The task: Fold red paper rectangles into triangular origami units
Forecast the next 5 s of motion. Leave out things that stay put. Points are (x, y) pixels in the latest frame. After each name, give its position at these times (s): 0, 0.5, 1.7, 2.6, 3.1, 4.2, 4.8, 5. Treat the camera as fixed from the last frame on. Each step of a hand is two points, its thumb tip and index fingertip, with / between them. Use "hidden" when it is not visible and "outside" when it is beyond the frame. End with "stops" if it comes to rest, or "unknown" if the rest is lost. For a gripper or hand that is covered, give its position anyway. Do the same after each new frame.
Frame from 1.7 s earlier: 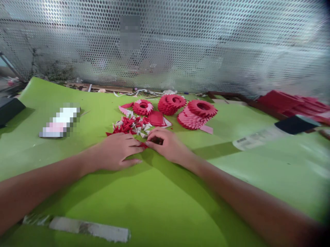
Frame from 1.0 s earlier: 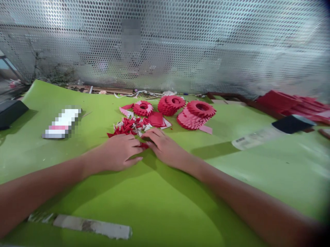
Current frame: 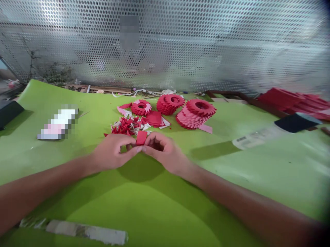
small folded red paper: (141, 139) (143, 145) (142, 155) (140, 156) (139, 157) (140, 153) stops
left hand: (141, 147)/(135, 154) (143, 147)/(137, 154) (138, 148)/(136, 158) (137, 149)/(132, 159) (137, 150)/(127, 160) (138, 150)/(133, 157) stops
right hand: (140, 146)/(145, 147) (144, 143)/(141, 141) (143, 144)/(142, 154) (140, 149)/(141, 156) (140, 150)/(140, 157) (140, 148)/(142, 153) (139, 149)/(140, 152) (140, 148)/(137, 147)

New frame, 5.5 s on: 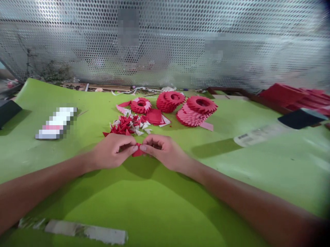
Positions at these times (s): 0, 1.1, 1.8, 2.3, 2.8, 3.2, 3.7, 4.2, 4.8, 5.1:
small folded red paper: (138, 150) (138, 153) (138, 151) (137, 150) (139, 141) (139, 142) stops
left hand: (136, 147)/(132, 155) (137, 148)/(135, 156) (134, 146)/(135, 154) (134, 145)/(134, 153) (136, 137)/(130, 152) (138, 142)/(135, 148) (137, 145)/(138, 145) (135, 143)/(136, 142) (137, 144)/(138, 144) (139, 146)/(139, 146)
right hand: (137, 147)/(141, 151) (137, 153)/(139, 156) (140, 146)/(139, 153) (141, 146)/(138, 149) (145, 145)/(142, 145) (144, 150)/(140, 152) (141, 154)/(137, 154) (141, 152)/(136, 150) (141, 146)/(139, 141) (140, 147)/(140, 138)

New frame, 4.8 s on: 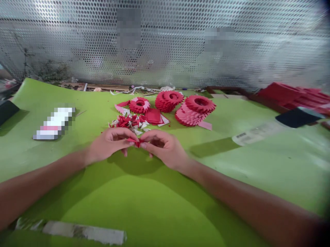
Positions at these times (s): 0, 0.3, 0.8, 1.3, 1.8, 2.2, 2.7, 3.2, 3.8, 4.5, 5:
small folded red paper: (137, 143) (136, 143) (138, 139) (137, 138) (137, 143) (139, 147) (138, 147) (137, 148) (138, 147) (136, 147) (142, 148)
left hand: (135, 144)/(136, 144) (137, 145)/(137, 145) (141, 141)/(137, 143) (141, 141)/(137, 151) (138, 148)/(132, 155) (138, 149)/(130, 158) (140, 154)/(134, 157) (139, 157)/(129, 160) (139, 150)/(127, 155) (141, 153)/(132, 157) (133, 151)/(138, 147)
right hand: (139, 145)/(137, 141) (138, 146)/(138, 137) (139, 144)/(143, 132) (135, 143)/(139, 132) (143, 139)/(139, 142) (139, 143)/(142, 152) (139, 144)/(143, 153) (136, 149)/(138, 154) (137, 148)/(140, 155) (136, 146)/(142, 154) (139, 144)/(142, 153)

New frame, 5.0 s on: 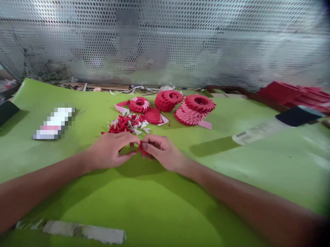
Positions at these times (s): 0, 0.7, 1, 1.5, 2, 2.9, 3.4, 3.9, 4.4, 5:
small folded red paper: (142, 148) (140, 146) (136, 145) (135, 146) (135, 145) (135, 146) (136, 143) (142, 144) (138, 150) (136, 150)
left hand: (133, 151)/(137, 146) (139, 151)/(132, 150) (137, 145)/(130, 149) (139, 151)/(128, 157) (138, 147)/(128, 159) (138, 146)/(127, 158) (138, 146)/(131, 152) (137, 149)/(141, 150) (139, 147)/(135, 149) (137, 144)/(134, 150)
right hand: (139, 143)/(142, 152) (136, 149)/(140, 155) (137, 148)/(141, 157) (139, 149)/(141, 157) (143, 140)/(142, 155) (140, 144)/(140, 152) (142, 140)/(144, 150) (142, 137)/(144, 146) (138, 144)/(141, 151) (138, 143)/(137, 148)

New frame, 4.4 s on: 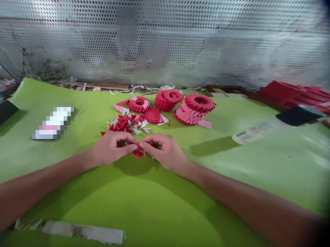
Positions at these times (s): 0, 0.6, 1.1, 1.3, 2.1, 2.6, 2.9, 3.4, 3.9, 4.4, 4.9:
small folded red paper: (138, 150) (136, 149) (136, 155) (135, 156) (136, 139) (137, 141) (137, 144) (137, 145) (138, 147) (138, 147) (140, 150)
left hand: (139, 147)/(135, 149) (137, 144)/(134, 150) (136, 148)/(134, 153) (136, 151)/(133, 156) (132, 133)/(132, 144) (135, 141)/(131, 151) (136, 143)/(129, 153) (137, 144)/(128, 155) (137, 146)/(128, 155) (136, 147)/(127, 155) (139, 149)/(128, 158)
right hand: (138, 144)/(141, 151) (138, 143)/(137, 148) (137, 146)/(139, 153) (137, 149)/(141, 155) (142, 140)/(144, 148) (138, 143)/(142, 152) (137, 145)/(142, 153) (138, 145)/(143, 153) (137, 148)/(142, 156) (137, 149)/(144, 157) (136, 151)/(145, 160)

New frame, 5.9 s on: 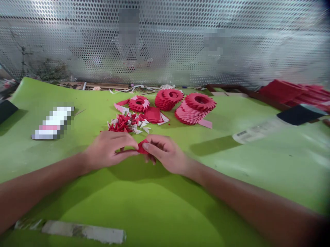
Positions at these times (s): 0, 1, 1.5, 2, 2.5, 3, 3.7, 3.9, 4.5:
small folded red paper: (142, 147) (141, 146) (137, 145) stops
left hand: (138, 152)/(137, 150) (139, 148)/(130, 158) (138, 143)/(130, 152) (135, 142)/(131, 151) (136, 142)/(131, 150) (137, 142)/(132, 151) (138, 148)/(133, 151) (139, 147)/(132, 151) (137, 145)/(134, 154)
right hand: (140, 144)/(144, 155) (138, 148)/(143, 158) (139, 149)/(138, 144) (140, 149)/(136, 150) (139, 147)/(137, 148) (138, 147)/(138, 147) (138, 143)/(142, 142) (138, 144)/(142, 143) (139, 144)/(144, 154)

